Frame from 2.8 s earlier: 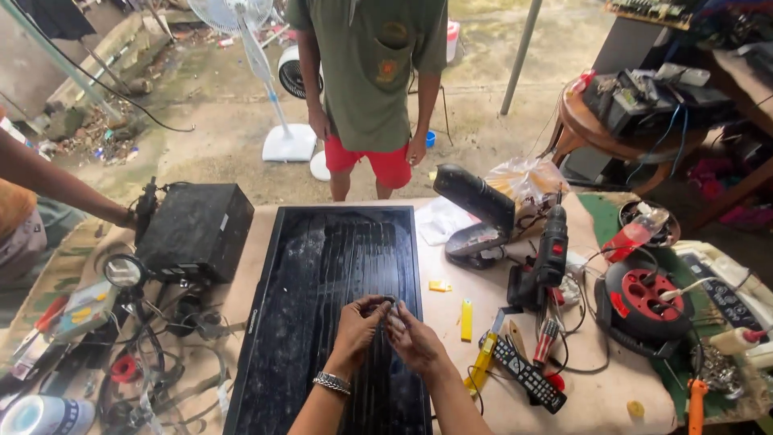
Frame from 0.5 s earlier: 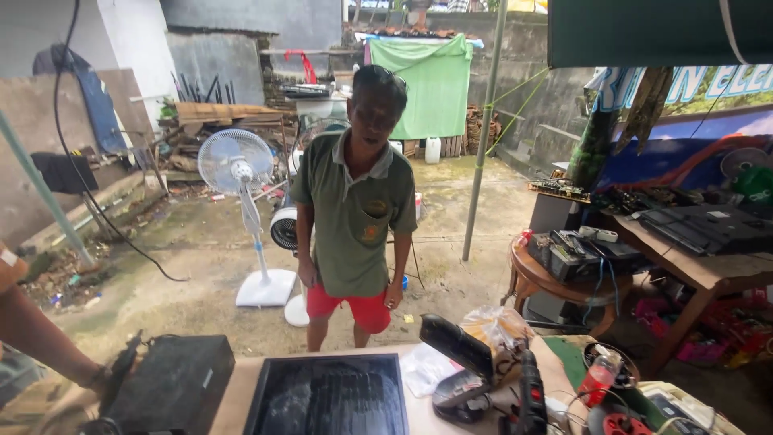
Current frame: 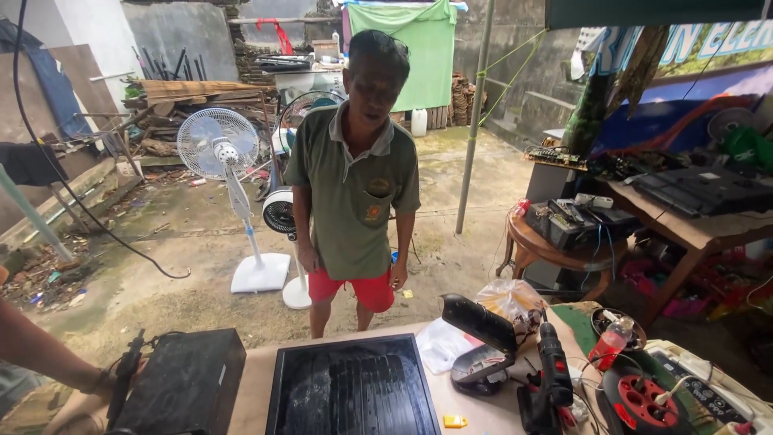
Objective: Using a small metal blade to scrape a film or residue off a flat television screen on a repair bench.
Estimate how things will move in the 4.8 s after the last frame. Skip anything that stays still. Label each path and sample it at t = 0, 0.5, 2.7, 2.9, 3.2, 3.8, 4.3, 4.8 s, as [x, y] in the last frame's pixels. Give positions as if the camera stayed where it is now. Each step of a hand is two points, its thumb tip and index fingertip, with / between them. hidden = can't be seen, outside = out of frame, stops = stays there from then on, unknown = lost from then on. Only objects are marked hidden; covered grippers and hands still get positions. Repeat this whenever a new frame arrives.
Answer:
small metal blade: hidden hidden hidden hidden hidden hidden outside [409, 422]
long translucent film strip: hidden hidden hidden hidden hidden outside outside [403, 414]

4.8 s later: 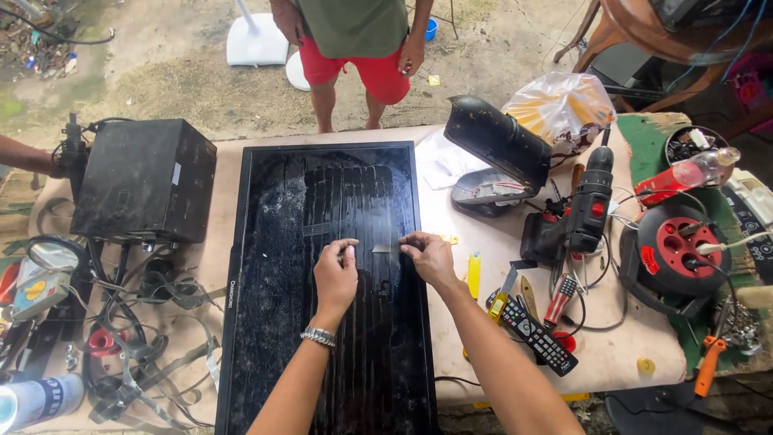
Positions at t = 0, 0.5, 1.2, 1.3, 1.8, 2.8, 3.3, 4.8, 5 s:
small metal blade: [389, 247] [392, 255] [393, 262] [393, 267] [391, 270] [410, 242] [418, 241] [393, 272] [394, 275]
long translucent film strip: [382, 236] [382, 236] [382, 236] [382, 236] [382, 236] [382, 236] [406, 229] [400, 256] [400, 256]
left hand: [352, 250]/[360, 249] [380, 252]/[376, 252] [383, 260]/[378, 261] [382, 266]/[377, 266] [381, 266]/[379, 265] [374, 241]/[379, 234] [380, 249]/[396, 246] [388, 270]/[381, 274] [388, 272]/[380, 276]
right hand: [400, 250]/[398, 241] [399, 255]/[402, 250] [399, 261]/[401, 257] [398, 264]/[400, 261] [398, 268]/[400, 265] [422, 248]/[423, 246] [427, 244]/[428, 237] [400, 272]/[401, 271] [400, 274]/[402, 273]

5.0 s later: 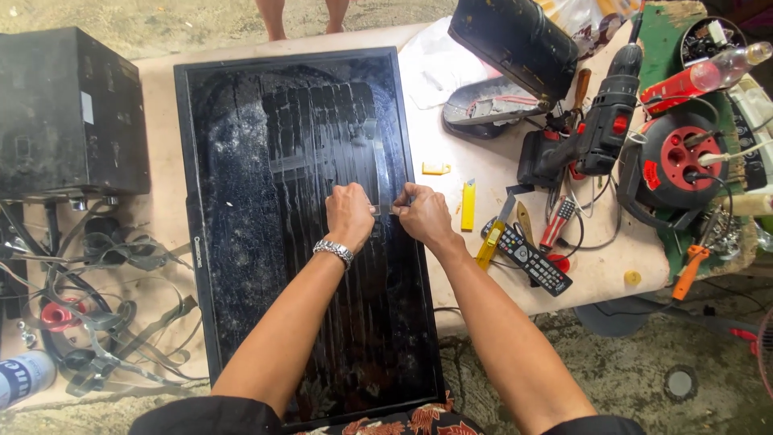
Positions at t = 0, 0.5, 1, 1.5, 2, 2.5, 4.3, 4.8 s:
small metal blade: [384, 210] [388, 235] [393, 277] [393, 301] [396, 324] [398, 357] [505, 383] [444, 323]
left hand: [377, 206]/[367, 212] [382, 231]/[370, 235] [383, 271]/[375, 272] [383, 295]/[376, 295] [385, 316]/[377, 317] [385, 348]/[376, 346] outside [160, 302]/[162, 305]
right hand: [392, 210]/[394, 208] [396, 236]/[399, 235] [402, 281]/[404, 279] [406, 309]/[408, 306] [408, 331]/[410, 330] [411, 367]/[413, 366] [519, 403]/[519, 388] [461, 341]/[459, 334]

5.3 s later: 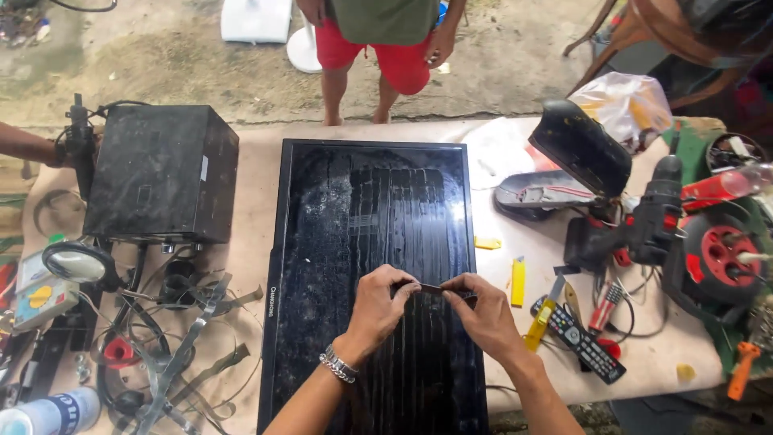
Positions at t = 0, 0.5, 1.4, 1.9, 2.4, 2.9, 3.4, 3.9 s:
small metal blade: [431, 289] [449, 183] [440, 165] [441, 173] [445, 194] [448, 220] [448, 234] [460, 234]
curled translucent film strip: hidden hidden hidden hidden hidden hidden [445, 232] [460, 223]
left hand: [417, 285]/[419, 285] [437, 181]/[436, 180] [429, 165]/[427, 165] [427, 172]/[426, 173] [429, 191]/[429, 192] [435, 221]/[431, 220] [438, 231]/[434, 234] [461, 223]/[451, 235]
right hand: [445, 293]/[440, 287] [458, 186]/[460, 181] [447, 165]/[445, 159] [453, 169]/[445, 170] [458, 191]/[449, 192] [461, 220]/[453, 219] [466, 233]/[455, 234] [465, 238]/[456, 235]

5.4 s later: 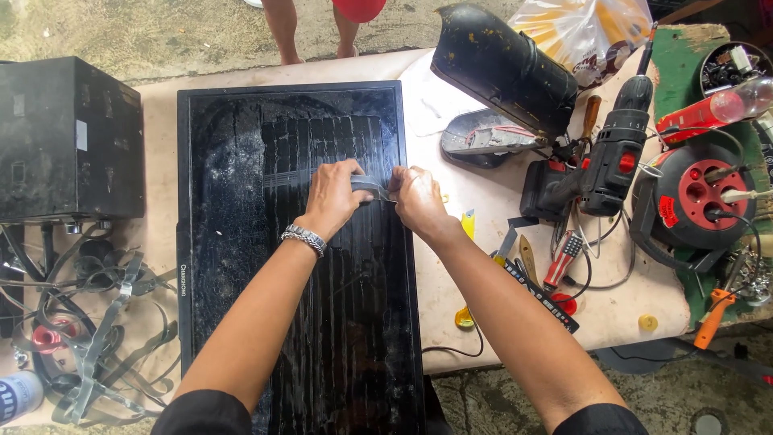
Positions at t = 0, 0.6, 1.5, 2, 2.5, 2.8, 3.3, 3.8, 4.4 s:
small metal blade: [389, 197] [381, 199] [386, 255] [386, 304] [388, 317] [388, 324] [386, 356] [389, 386] outside
curled translucent film strip: [367, 184] [375, 190] [383, 226] [384, 263] [392, 277] [392, 283] [391, 309] [404, 332] [402, 384]
left hand: [366, 198]/[362, 181] [372, 197]/[366, 192] [376, 247]/[368, 249] [374, 298]/[367, 295] [364, 306]/[364, 301] [367, 321]/[362, 310] [364, 356]/[361, 339] [371, 388]/[363, 369] outside/[364, 434]
right hand: [400, 199]/[386, 194] [397, 200]/[387, 198] [394, 254]/[383, 256] [403, 307]/[393, 308] [406, 321]/[396, 321] [405, 328]/[398, 330] [399, 357]/[397, 358] [404, 388]/[401, 385] outside

